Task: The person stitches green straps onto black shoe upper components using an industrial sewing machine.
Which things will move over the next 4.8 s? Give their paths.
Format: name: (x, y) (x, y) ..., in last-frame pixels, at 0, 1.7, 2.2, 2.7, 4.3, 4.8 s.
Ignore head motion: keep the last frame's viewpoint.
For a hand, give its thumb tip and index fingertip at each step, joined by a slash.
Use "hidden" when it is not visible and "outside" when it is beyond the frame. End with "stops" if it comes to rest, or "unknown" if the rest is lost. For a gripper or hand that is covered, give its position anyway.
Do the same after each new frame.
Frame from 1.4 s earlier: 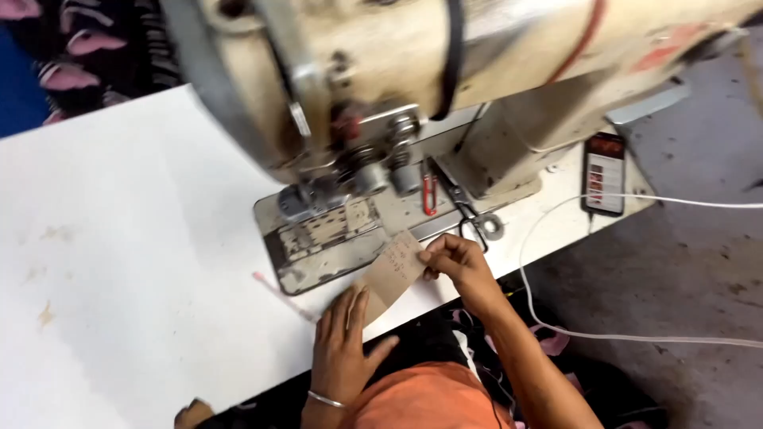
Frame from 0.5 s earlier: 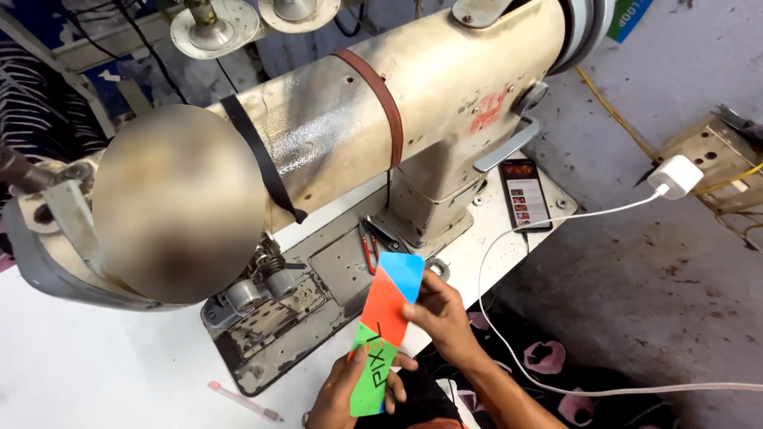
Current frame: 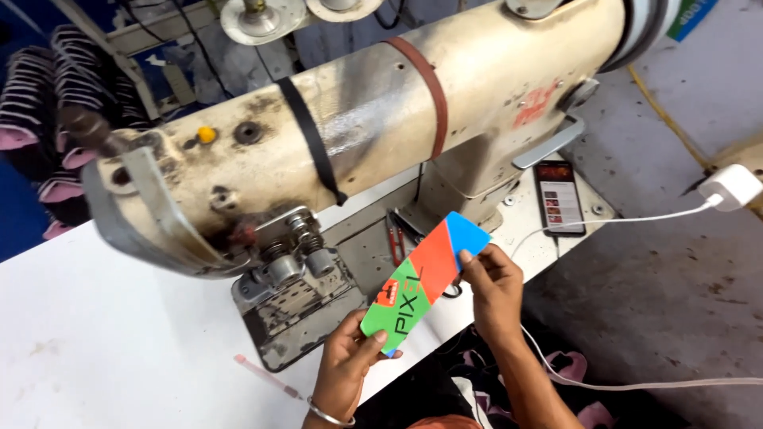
colorful PIXEL cardboard card: (423, 282) outside hidden hidden (631, 63) hidden
pink pen: (267, 377) (267, 377) (267, 377) (267, 377) (288, 382) (308, 357)
right hand: (464, 256)/(462, 255) outside unknown

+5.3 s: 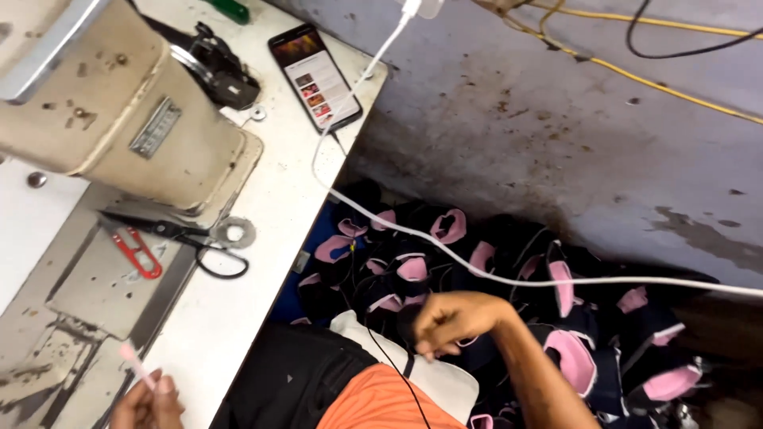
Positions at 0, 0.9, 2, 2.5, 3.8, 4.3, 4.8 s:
pink pen: (139, 369) (169, 346) (179, 342) (183, 345) outside outside outside
left hand: (164, 384)/(151, 386) (182, 355)/(173, 355) (186, 367)/(184, 361) (186, 370)/(181, 362) outside outside outside
right hand: (423, 345)/(432, 351) (346, 316)/(349, 313) (389, 337)/(392, 337) (389, 338)/(391, 338) unknown

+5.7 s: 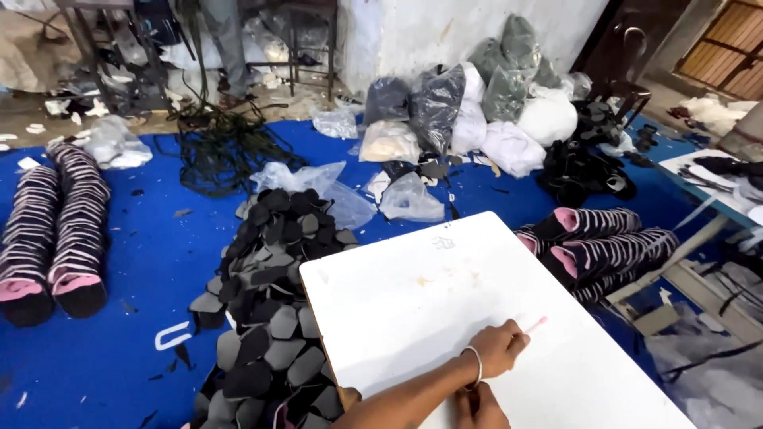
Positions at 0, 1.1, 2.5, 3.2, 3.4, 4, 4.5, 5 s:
pink pen: (532, 328) (530, 331) (512, 331) (515, 340) (513, 340) (517, 333) (515, 341) (532, 326)
left hand: (527, 338)/(517, 339) (523, 350)/(519, 340) (506, 342)/(503, 334) (509, 350)/(509, 342) (508, 349)/(506, 342) (507, 342)/(504, 340) (510, 350)/(507, 346) (520, 344)/(518, 339)
right hand: (463, 392)/(469, 385) (462, 396)/(467, 388) (458, 396)/(465, 390) (454, 399)/(462, 397) (445, 400)/(458, 399) (442, 402)/(455, 406) (448, 405)/(457, 411) (451, 405)/(460, 410)

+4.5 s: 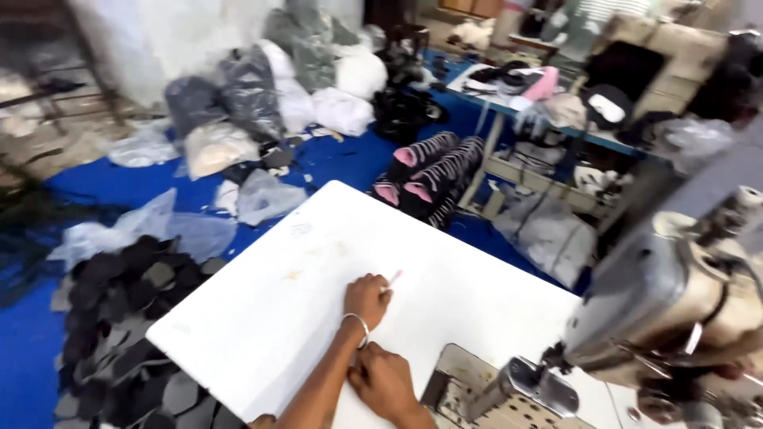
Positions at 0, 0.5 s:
pink pen: (390, 282) (395, 263)

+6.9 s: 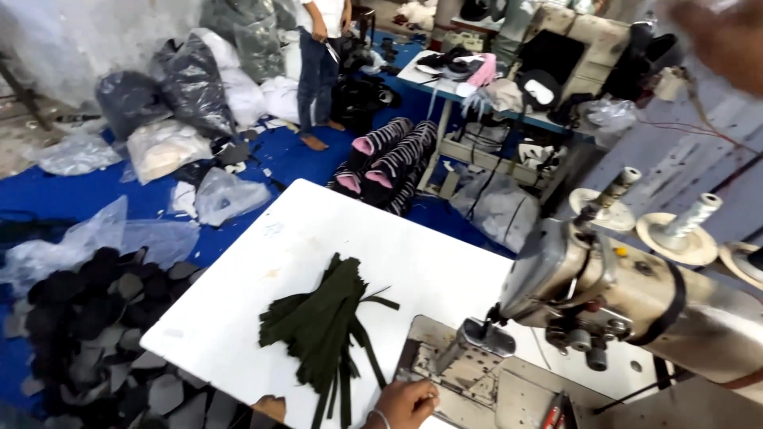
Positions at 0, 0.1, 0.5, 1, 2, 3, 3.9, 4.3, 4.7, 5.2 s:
bundle of green straps: (324, 324) (324, 324) (324, 324) (324, 324) (357, 314) (373, 310) (373, 325) (368, 315) (372, 321) (366, 304)
left hand: (435, 399)/(432, 398) (433, 399)/(434, 397) (427, 411)/(428, 403) (427, 414)/(428, 407) (360, 323)/(323, 282) (375, 326)/(335, 298) (379, 329)/(352, 319) (381, 326)/(359, 316) (384, 323)/(357, 317) (357, 320)/(360, 311)
right hand: (690, 17)/(709, 49) (550, 85)/(565, 24) (287, 337)/(284, 284) (350, 330)/(362, 329) (363, 341)/(373, 329) (377, 340)/(371, 340) (376, 345)/(366, 345) (382, 332)/(370, 338) (384, 327)/(373, 333) (374, 320)/(374, 313)

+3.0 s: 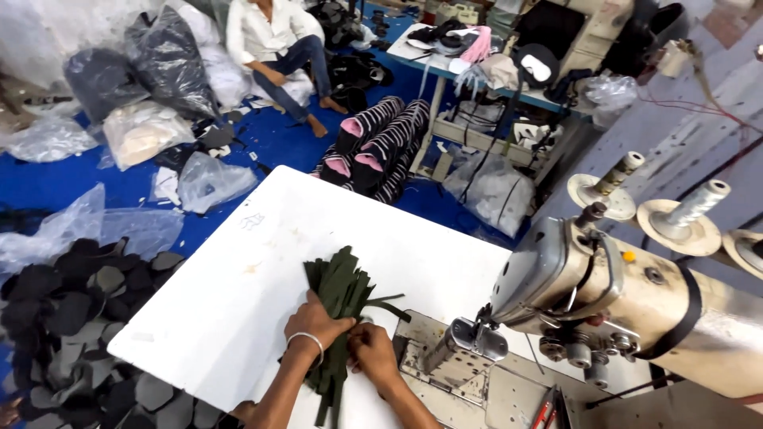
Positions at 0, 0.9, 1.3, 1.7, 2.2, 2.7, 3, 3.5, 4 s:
bundle of green straps: (336, 319) (335, 339) (327, 328) (331, 335) (322, 318) (345, 335) (400, 356) outside outside
left hand: (352, 324)/(311, 294) (356, 328)/(329, 316) (357, 325)/(335, 313) (360, 322)/(333, 314) (332, 319)/(337, 308) (323, 330)/(338, 321) (348, 361)/(359, 353) outside (601, 426)/(594, 423)
right hand: (356, 338)/(349, 338) (355, 343)/(344, 342) (360, 329)/(348, 335) (363, 324)/(352, 330) (349, 320)/(350, 312) (348, 331)/(351, 325) (380, 361)/(379, 363) outside outside/(582, 417)

